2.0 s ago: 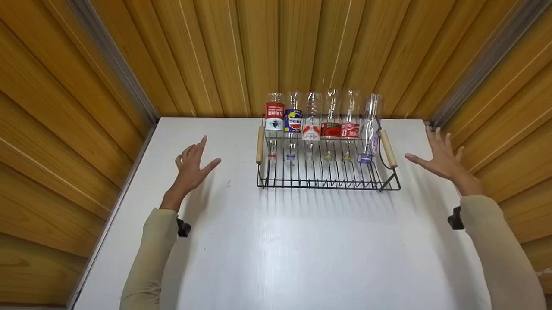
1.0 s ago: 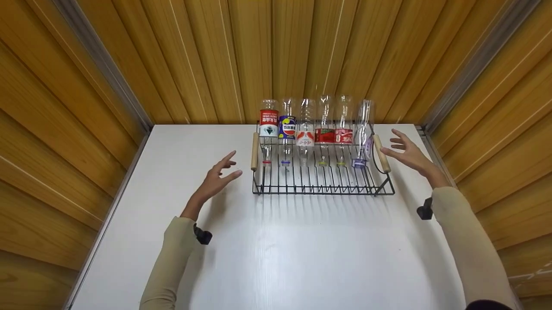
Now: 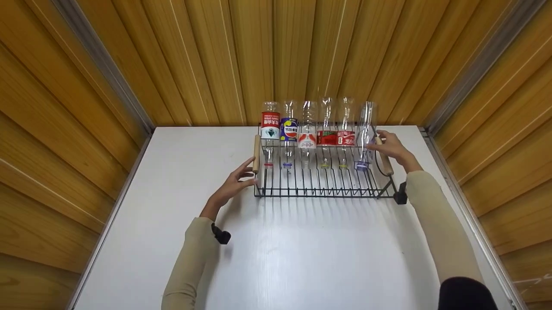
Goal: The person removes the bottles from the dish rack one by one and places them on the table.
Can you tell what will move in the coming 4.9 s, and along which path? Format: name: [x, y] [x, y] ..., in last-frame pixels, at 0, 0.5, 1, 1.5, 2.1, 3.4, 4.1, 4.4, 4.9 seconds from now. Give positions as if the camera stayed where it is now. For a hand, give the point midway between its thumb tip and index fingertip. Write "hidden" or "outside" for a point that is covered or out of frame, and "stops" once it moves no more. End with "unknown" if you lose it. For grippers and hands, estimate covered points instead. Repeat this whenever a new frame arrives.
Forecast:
clear Ganten water bottle with purple label: [366, 136] [366, 136] [365, 135] [366, 132] [367, 132] [361, 127] [339, 128] [324, 132] [313, 140]
right hand: [376, 141] [375, 140] [374, 140] [374, 136] [374, 135] [367, 133] [348, 137] [337, 141] [332, 152]

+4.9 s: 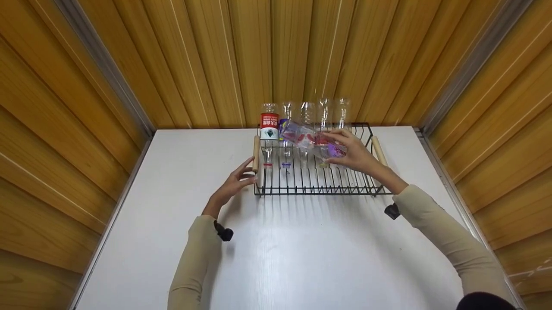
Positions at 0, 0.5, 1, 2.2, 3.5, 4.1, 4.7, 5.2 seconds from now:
clear Ganten water bottle with purple label: [310, 140] [310, 151] [303, 157] [299, 169] [287, 155] [273, 139] [253, 128] [241, 127]
left hand: [260, 170] [259, 166] [270, 154] [289, 176] [273, 165] [263, 155] [252, 152] [247, 153]
right hand: [329, 151] [325, 159] [321, 165] [317, 173] [379, 152] [384, 155] stops

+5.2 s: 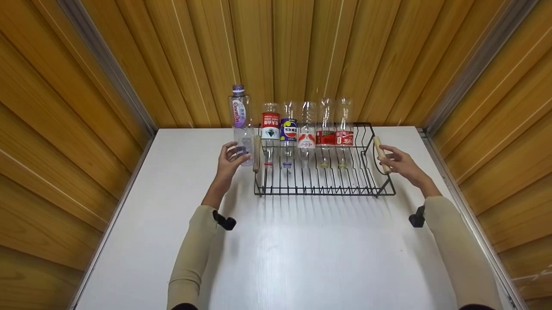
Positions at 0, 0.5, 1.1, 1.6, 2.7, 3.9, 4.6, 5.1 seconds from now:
clear Ganten water bottle with purple label: [241, 126] [231, 128] [232, 128] [235, 135] [245, 141] stops
left hand: [248, 152] [241, 151] [240, 148] [242, 154] [251, 156] [237, 159] [260, 170] [265, 166]

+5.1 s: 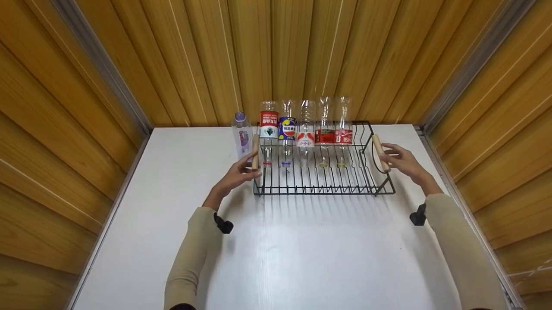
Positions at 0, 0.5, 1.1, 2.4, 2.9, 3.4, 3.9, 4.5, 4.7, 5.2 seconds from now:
clear Coca-Cola bottle with red label and yellow cap: [343, 132] [343, 132] [343, 132] [344, 133] [346, 133] [352, 128] [343, 124] [326, 128] [324, 129] [313, 140]
right hand: [388, 152] [378, 135] [354, 142] [352, 144] [350, 147] [355, 143] [348, 141] [337, 145] [338, 146] [336, 154]

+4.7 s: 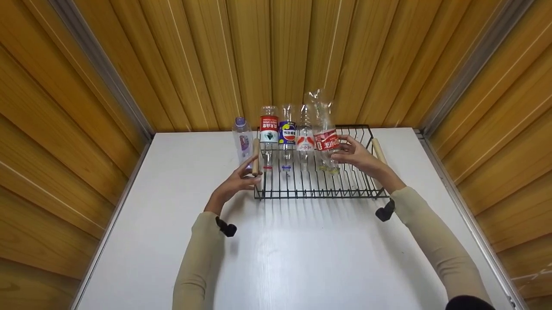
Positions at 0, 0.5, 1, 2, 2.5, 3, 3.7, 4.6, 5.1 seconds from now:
clear Coca-Cola bottle with red label and yellow cap: [324, 133] [313, 143] [312, 152] [306, 167] [304, 175] [300, 173] [279, 154] [238, 142] [217, 143]
left hand: [265, 169] [264, 170] [258, 163] [271, 155] [284, 176] [280, 177] [264, 168] [241, 162] [228, 161]
right hand: [338, 150] [336, 158] [338, 161] [334, 172] [331, 174] [342, 159] [381, 147] [386, 155] [387, 156]

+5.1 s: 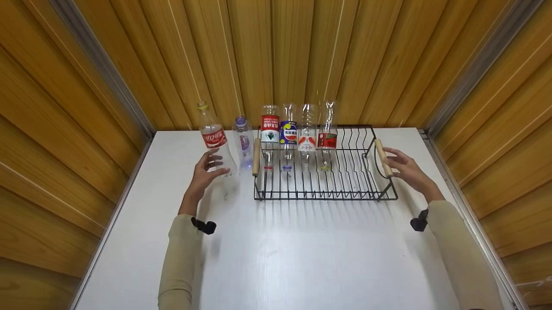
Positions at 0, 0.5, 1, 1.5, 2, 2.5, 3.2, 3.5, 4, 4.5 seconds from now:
left hand: [228, 161] [226, 165] [230, 164] [232, 162] [230, 161] [228, 174] [259, 178] [262, 178] stops
right hand: [389, 157] [390, 157] [390, 158] [390, 157] [391, 158] [390, 157] [390, 157] [389, 157] [380, 145] [347, 144]

